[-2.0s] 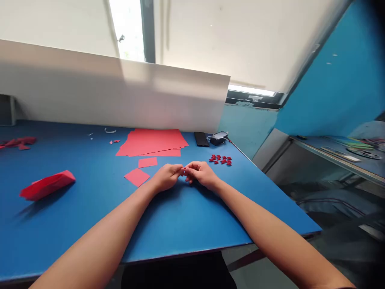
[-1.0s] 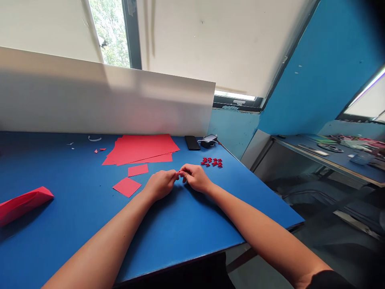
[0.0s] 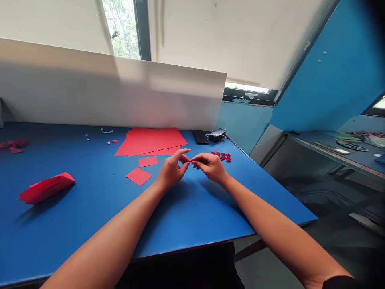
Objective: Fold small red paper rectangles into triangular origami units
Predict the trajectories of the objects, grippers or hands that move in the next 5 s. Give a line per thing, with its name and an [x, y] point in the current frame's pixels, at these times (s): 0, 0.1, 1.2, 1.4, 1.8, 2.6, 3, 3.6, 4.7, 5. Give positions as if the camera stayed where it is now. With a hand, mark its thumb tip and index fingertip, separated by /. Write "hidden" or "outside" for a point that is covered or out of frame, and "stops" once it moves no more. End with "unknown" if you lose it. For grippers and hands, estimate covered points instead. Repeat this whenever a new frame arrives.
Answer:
small folded red origami unit: [191, 161] [190, 161] [192, 164] [190, 167] [190, 167] [190, 169] [188, 170] [187, 168] hidden hidden
left hand: [188, 163]/[190, 151] [187, 162]/[186, 150] [190, 165]/[187, 156] [189, 166]/[187, 158] [186, 168]/[188, 159] [184, 170]/[189, 163] [185, 171]/[190, 163] [187, 171]/[190, 161] [188, 167]/[188, 159] [188, 167]/[188, 159]
right hand: [193, 163]/[191, 162] [192, 164]/[191, 162] [191, 166]/[192, 168] [189, 166]/[191, 169] [189, 167]/[188, 169] stops

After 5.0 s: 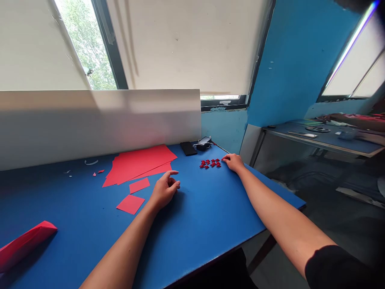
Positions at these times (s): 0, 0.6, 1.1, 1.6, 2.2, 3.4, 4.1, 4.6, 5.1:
small red paper rectangle: [140, 185] [140, 185] [140, 185] [140, 185] [141, 183] [161, 167] [173, 179] [176, 177] [182, 173]
left hand: [180, 182]/[179, 174] [181, 182]/[180, 175] [153, 165]/[153, 176] [141, 182]/[140, 179] [140, 182]/[138, 181] [164, 171]/[161, 168] [174, 177]/[174, 182] [179, 178]/[179, 181] [180, 176]/[180, 177]

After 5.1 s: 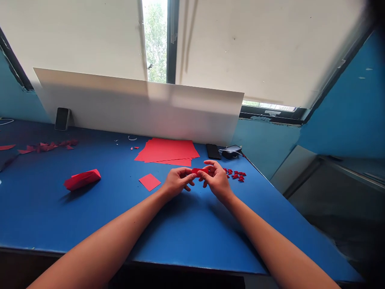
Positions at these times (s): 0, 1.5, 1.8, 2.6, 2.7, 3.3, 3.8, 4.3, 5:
small red paper rectangle: [200, 172] [197, 171] [197, 171] [197, 177] [196, 179] [193, 177] stops
right hand: [200, 171]/[205, 163] [202, 168]/[200, 170] [202, 168]/[200, 171] [199, 173]/[198, 175] [199, 177]/[197, 178] [198, 176]/[197, 179] stops

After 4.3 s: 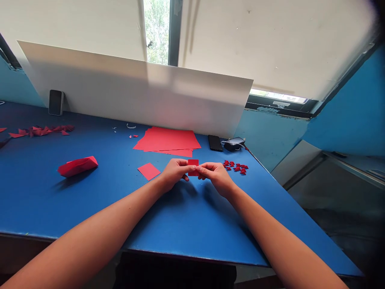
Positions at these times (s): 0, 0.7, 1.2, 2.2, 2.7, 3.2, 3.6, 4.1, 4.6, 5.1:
left hand: [197, 167]/[196, 172] [198, 166]/[197, 170] [197, 167]/[196, 172] [195, 164]/[196, 167] [193, 161]/[195, 167] [192, 158]/[195, 163] [193, 159]/[194, 166] [193, 159]/[193, 165] [198, 167]/[198, 169] [199, 169]/[198, 174]
right hand: [197, 168]/[196, 173] [198, 166]/[196, 171] [197, 166]/[195, 171] [199, 165]/[199, 168] [199, 165]/[199, 169] [199, 166]/[200, 169] [198, 167]/[200, 170] [198, 166]/[199, 170] [201, 162]/[199, 166] [199, 167]/[198, 170]

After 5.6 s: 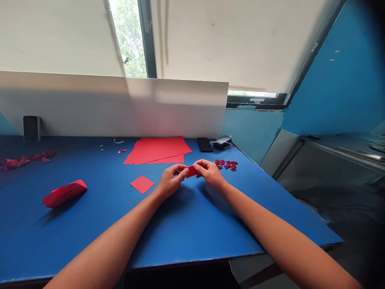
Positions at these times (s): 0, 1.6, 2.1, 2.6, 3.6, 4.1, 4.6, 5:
small red paper rectangle: [191, 171] [185, 164] [184, 163] [184, 164] [185, 166] [184, 165] [183, 161] [183, 158]
left hand: [187, 170]/[188, 171] [187, 162]/[181, 165] [183, 160]/[179, 162] [186, 160]/[182, 164] [184, 162]/[184, 162] unknown

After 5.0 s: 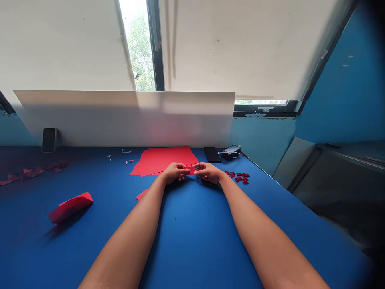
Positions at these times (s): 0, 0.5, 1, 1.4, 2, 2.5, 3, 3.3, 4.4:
left hand: [192, 171]/[188, 173] [192, 174]/[193, 167] [190, 169]/[189, 167] [191, 171]/[189, 163] [191, 175]/[193, 168] [192, 170]/[192, 171] [192, 169]/[191, 173] [192, 170]/[191, 172] [188, 168]/[188, 168]

